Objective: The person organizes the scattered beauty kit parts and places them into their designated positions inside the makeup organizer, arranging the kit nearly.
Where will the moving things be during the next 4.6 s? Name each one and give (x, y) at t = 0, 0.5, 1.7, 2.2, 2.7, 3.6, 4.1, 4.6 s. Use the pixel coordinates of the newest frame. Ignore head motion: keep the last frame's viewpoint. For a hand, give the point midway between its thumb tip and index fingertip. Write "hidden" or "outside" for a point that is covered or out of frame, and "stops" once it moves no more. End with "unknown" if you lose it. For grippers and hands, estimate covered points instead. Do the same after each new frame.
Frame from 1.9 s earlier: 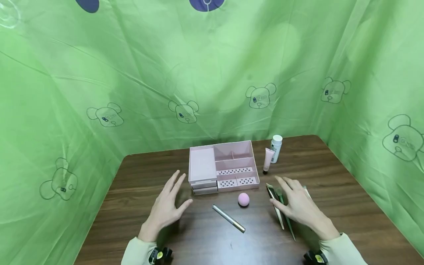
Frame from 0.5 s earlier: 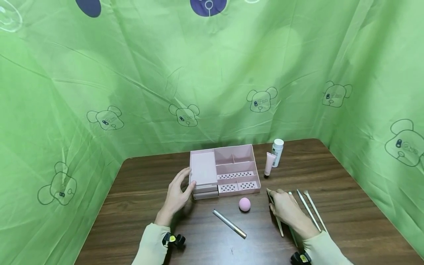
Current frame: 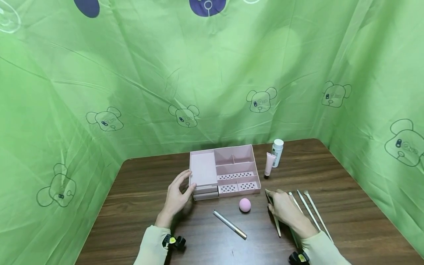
cream-handled wide makeup brush: (274, 214) (273, 214) (262, 190) (245, 179) (227, 171) (201, 165) (196, 170) (197, 171)
right hand: (268, 199) (268, 201) (254, 175) (238, 165) (218, 157) (196, 154) (194, 163) (195, 164)

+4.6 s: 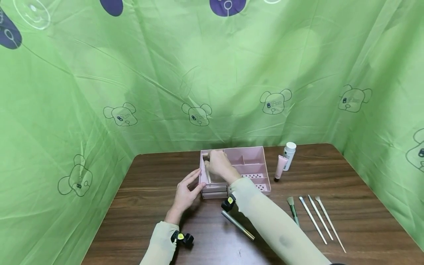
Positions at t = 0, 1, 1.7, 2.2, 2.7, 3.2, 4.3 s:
green makeup brush: (296, 219) (296, 219) (296, 219) (296, 219) (296, 219) (296, 219) (306, 233)
right hand: (206, 163) (220, 154) (247, 155) (265, 164) (279, 171) (289, 182) (293, 204)

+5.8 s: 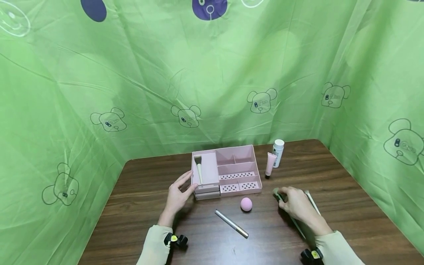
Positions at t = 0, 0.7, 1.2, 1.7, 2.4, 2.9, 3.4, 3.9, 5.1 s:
green makeup brush: (290, 215) (277, 200) (266, 194) (255, 188) (244, 179) (233, 174) (219, 171) (211, 169) (202, 172)
right hand: (280, 198) (267, 185) (257, 179) (247, 173) (235, 165) (223, 160) (211, 158) (204, 156) (199, 160)

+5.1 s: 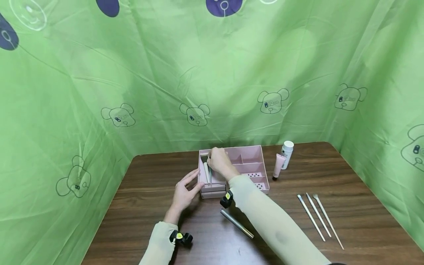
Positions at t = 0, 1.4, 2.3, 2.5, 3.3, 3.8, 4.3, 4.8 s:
right hand: (207, 159) (221, 155) (237, 158) (241, 158) (263, 161) (279, 166) (292, 172) (304, 178)

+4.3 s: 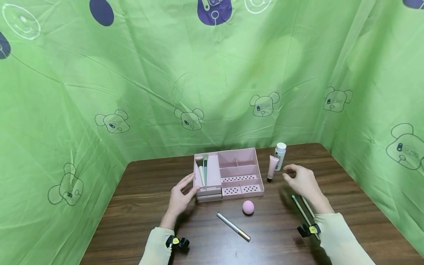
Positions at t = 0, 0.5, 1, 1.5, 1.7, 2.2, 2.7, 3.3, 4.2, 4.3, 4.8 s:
long slim cream makeup brush: (321, 219) (321, 219) (321, 219) (321, 219) (321, 219) (322, 219) (322, 217) (314, 210) (293, 197) (289, 195) (277, 188)
right hand: (285, 173) (296, 178) (305, 184) (313, 193) (311, 197) (314, 201) (312, 198) (303, 190) (282, 177) (280, 176) (270, 171)

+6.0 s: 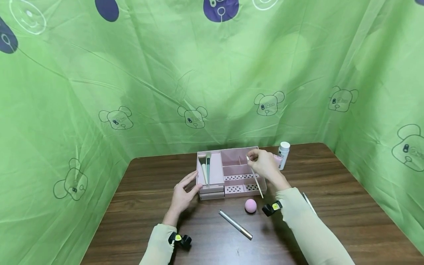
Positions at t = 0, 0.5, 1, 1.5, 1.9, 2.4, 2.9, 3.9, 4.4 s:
long slim cream makeup brush: (255, 177) (248, 174) (237, 171) (229, 171) (225, 171) (221, 169) stops
right hand: (248, 160) (240, 156) (231, 153) (223, 153) (221, 153) (218, 154) (217, 156) (224, 156) (232, 156)

